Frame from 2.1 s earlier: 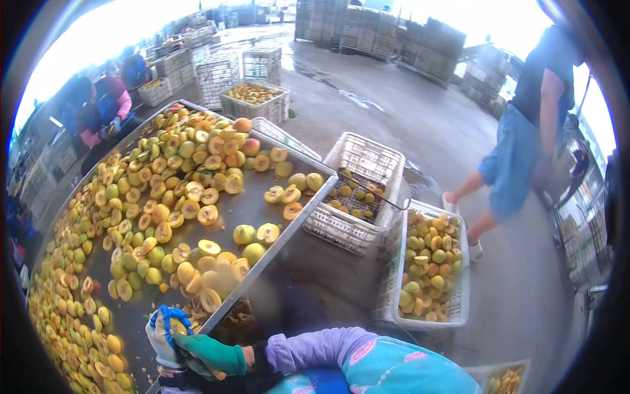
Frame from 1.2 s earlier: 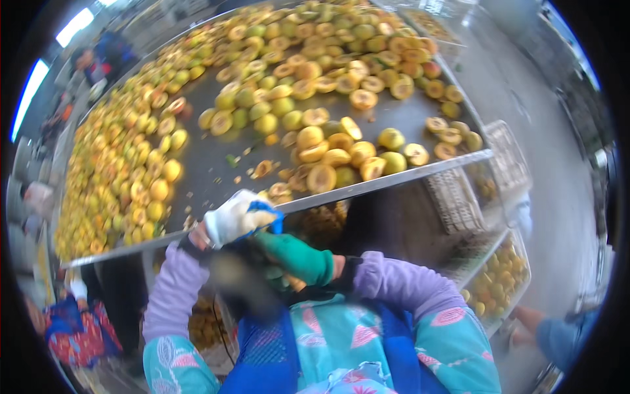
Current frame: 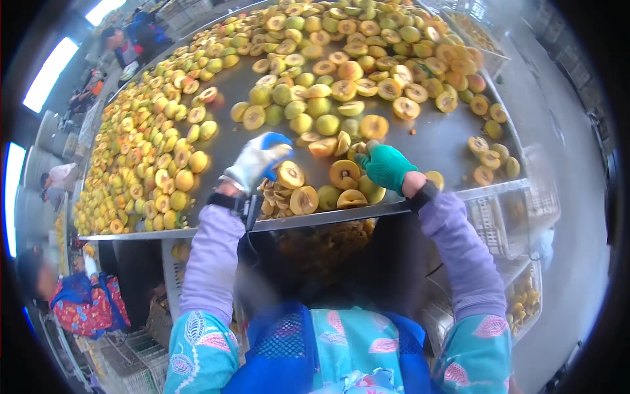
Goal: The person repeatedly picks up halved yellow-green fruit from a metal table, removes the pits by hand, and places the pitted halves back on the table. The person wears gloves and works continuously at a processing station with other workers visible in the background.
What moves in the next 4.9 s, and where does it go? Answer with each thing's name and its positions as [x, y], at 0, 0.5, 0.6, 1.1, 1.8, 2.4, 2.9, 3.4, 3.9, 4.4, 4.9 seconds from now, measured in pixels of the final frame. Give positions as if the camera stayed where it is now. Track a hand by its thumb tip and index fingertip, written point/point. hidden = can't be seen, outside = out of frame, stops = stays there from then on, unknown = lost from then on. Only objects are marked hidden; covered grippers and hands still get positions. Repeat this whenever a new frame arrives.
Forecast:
wooden-handled pitting knife: [368, 152] [306, 206] [349, 199] [326, 207] [285, 223] [288, 231] [315, 209] [300, 224] [290, 227] [301, 222] [308, 250]
yellow peach half: [289, 174] [252, 216] [202, 237] hidden hidden hidden hidden hidden hidden hidden hidden
yellow peach half: hidden [266, 188] [266, 188] [273, 184] [261, 227] [275, 225] [268, 214] [283, 226] [307, 222] [331, 212] [306, 215]
left hand: [284, 150]/[287, 146] [237, 207]/[245, 195] [212, 236]/[212, 229] [280, 182]/[271, 166] [270, 209]/[278, 196] [283, 209]/[288, 200] [277, 199]/[279, 183] [285, 198]/[287, 195] [285, 194]/[293, 192] [306, 170]/[312, 185] [308, 184]/[323, 193]
right hand: [361, 153]/[371, 150] [297, 212]/[309, 211] [337, 199]/[341, 206] [314, 215]/[322, 212] [278, 236]/[294, 226] [279, 242]/[286, 234] [299, 218]/[307, 220] [288, 235]/[303, 230] [281, 224]/[271, 241] [294, 207]/[279, 234] [303, 218]/[294, 247]

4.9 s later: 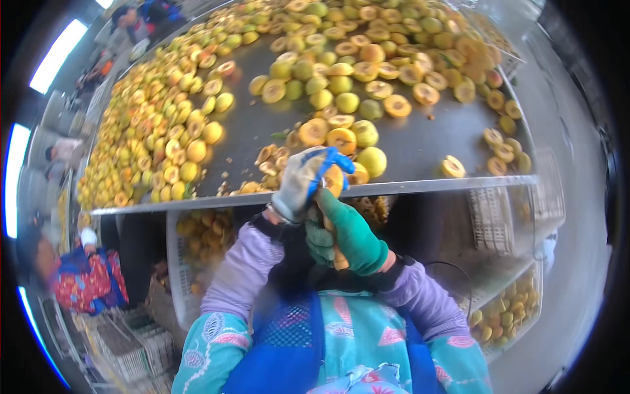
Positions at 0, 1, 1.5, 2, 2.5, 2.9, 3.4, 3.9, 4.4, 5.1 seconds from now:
wooden-handled pitting knife: [328, 222] [340, 180] [312, 198] [313, 200] [306, 228] [346, 198] [341, 172] [317, 202] [319, 205] [314, 216]
yellow peach half: [314, 132] [305, 148] [304, 185] [310, 181] [240, 207] hidden hidden hidden hidden hidden
yellow peach half: [304, 174] [304, 174] [304, 174] [304, 174] [304, 174] [307, 169] [288, 183] [306, 192] [311, 191] [318, 172]
left hand: [332, 155]/[344, 167] [313, 151]/[313, 134] [308, 170]/[309, 165] [314, 161]/[323, 162] [252, 190]/[255, 184] [314, 182]/[312, 162] [294, 180]/[296, 167] [315, 183]/[314, 168] [301, 166]/[320, 171] [318, 157]/[328, 161]
right hand: [324, 189]/[313, 217] [327, 185]/[333, 191] [303, 206]/[314, 205] [299, 199]/[300, 211] [306, 213]/[303, 243] [339, 183]/[329, 204] [329, 181]/[332, 179] [307, 214]/[325, 209] [307, 216]/[325, 209] [309, 187]/[300, 212]

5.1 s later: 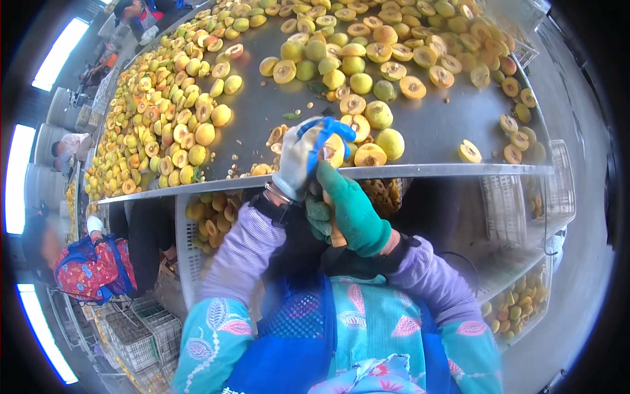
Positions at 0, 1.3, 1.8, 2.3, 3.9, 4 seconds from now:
wooden-handled pitting knife: [328, 197] [355, 200] [337, 168] [338, 172] [331, 196] [328, 197]
yellow peach half: [356, 127] [356, 127] [323, 156] [332, 155] [325, 161] [320, 163]
left hand: [332, 135]/[343, 141] [351, 123]/[329, 113] [325, 157]/[330, 140] [330, 156]/[324, 121] [328, 141]/[342, 148] [316, 137]/[336, 149]
right hand: [323, 166]/[313, 193] [350, 191]/[343, 210] [326, 176]/[335, 174] [326, 180]/[338, 180] [332, 170]/[330, 199] [327, 174]/[326, 203]

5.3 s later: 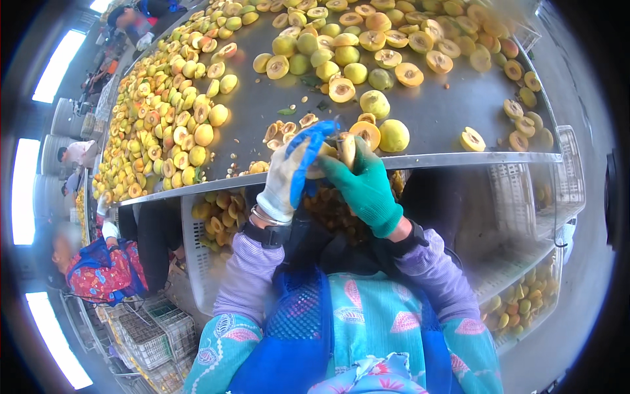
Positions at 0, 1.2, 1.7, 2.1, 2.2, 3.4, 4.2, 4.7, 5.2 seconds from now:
wooden-handled pitting knife: [346, 151] [330, 176] [330, 188] [336, 181] [338, 179] [366, 170] [339, 181] [336, 202] [317, 201]
yellow-green peach half: [320, 163] [325, 155] [327, 152] [347, 142] [345, 141] hidden hidden hidden hidden
yellow peach half: [365, 135] [365, 135] [365, 135] [365, 135] [365, 135] [329, 133] [338, 161] [340, 163] [308, 156]
left hand: [323, 149]/[329, 128] [314, 131]/[330, 136] [325, 135]/[335, 139] [342, 133]/[348, 130] [346, 135]/[353, 129] [334, 124]/[343, 117] [344, 158]/[346, 142] [347, 153]/[355, 141] [290, 132]/[316, 142]
right hand: [325, 158]/[336, 146] [316, 178]/[316, 178] [327, 163]/[317, 193] [335, 151]/[328, 186] [343, 149]/[332, 184] [357, 173]/[358, 176] [330, 179]/[321, 195] [335, 165]/[325, 203] [318, 175]/[315, 215]

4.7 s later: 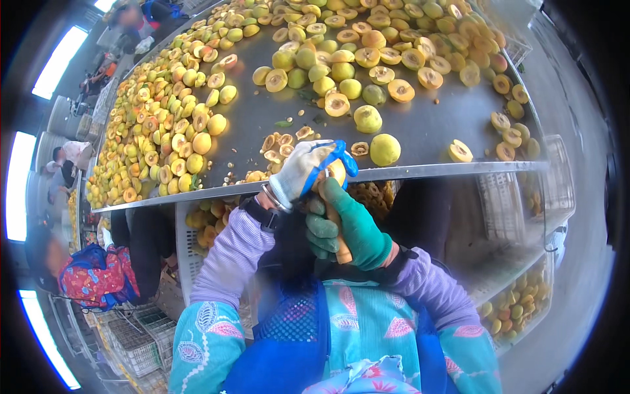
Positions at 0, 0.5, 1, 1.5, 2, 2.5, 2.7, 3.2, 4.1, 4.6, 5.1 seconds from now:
wooden-handled pitting knife: [331, 209] [313, 206] [474, 91] [515, 61] [460, 50] [371, 50] [478, 50] [442, 79] [321, 193] [312, 182] [316, 189]
yellow peach half: [334, 172] [303, 166] hidden hidden hidden hidden hidden hidden hidden hidden hidden
bunch of peach halves: [413, 54] [413, 54] [413, 54] [431, 63] [408, 68] [344, 114] [359, 113] [386, 113] [380, 115] stops
yellow peach half: hidden hidden hidden hidden hidden [286, 90] [271, 108] [255, 146] [292, 172] [301, 172] [312, 175]
left hand: [341, 163]/[348, 152] [288, 143]/[312, 153] [222, 127]/[219, 128] [274, 47]/[263, 50] [338, 40]/[333, 30] [287, 95]/[283, 82] [264, 111]/[257, 97] [264, 138]/[257, 136] [302, 168]/[299, 147] [303, 171]/[297, 143] [310, 157]/[313, 150]
right hand: [330, 174]/[320, 209] [314, 183]/[311, 219] [467, 94]/[468, 102] [508, 54]/[512, 60] [447, 39]/[452, 39] [367, 50]/[374, 49] [470, 54]/[471, 53] [438, 83]/[440, 87] [309, 204]/[327, 193] [301, 197]/[322, 187] [305, 202]/[317, 189]

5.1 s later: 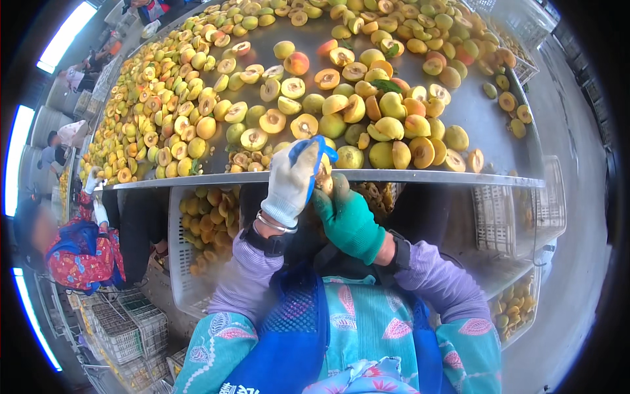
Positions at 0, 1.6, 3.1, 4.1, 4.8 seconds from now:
wooden-handled pitting knife: [324, 184] [339, 207] [338, 237] [314, 179] [320, 185]
yellow peach half: [322, 169] [346, 159] hidden hidden hidden
yellow peach half: [304, 126] [304, 126] [304, 126] [303, 167] [310, 173]
left hand: [322, 151]/[324, 145] [349, 147]/[354, 151] [235, 154]/[223, 159] [298, 144]/[314, 142] [322, 159]/[322, 152]
right hand: [312, 196]/[324, 184] [338, 174]/[321, 195] [331, 214]/[326, 232] [301, 187]/[313, 185] [311, 194]/[316, 182]

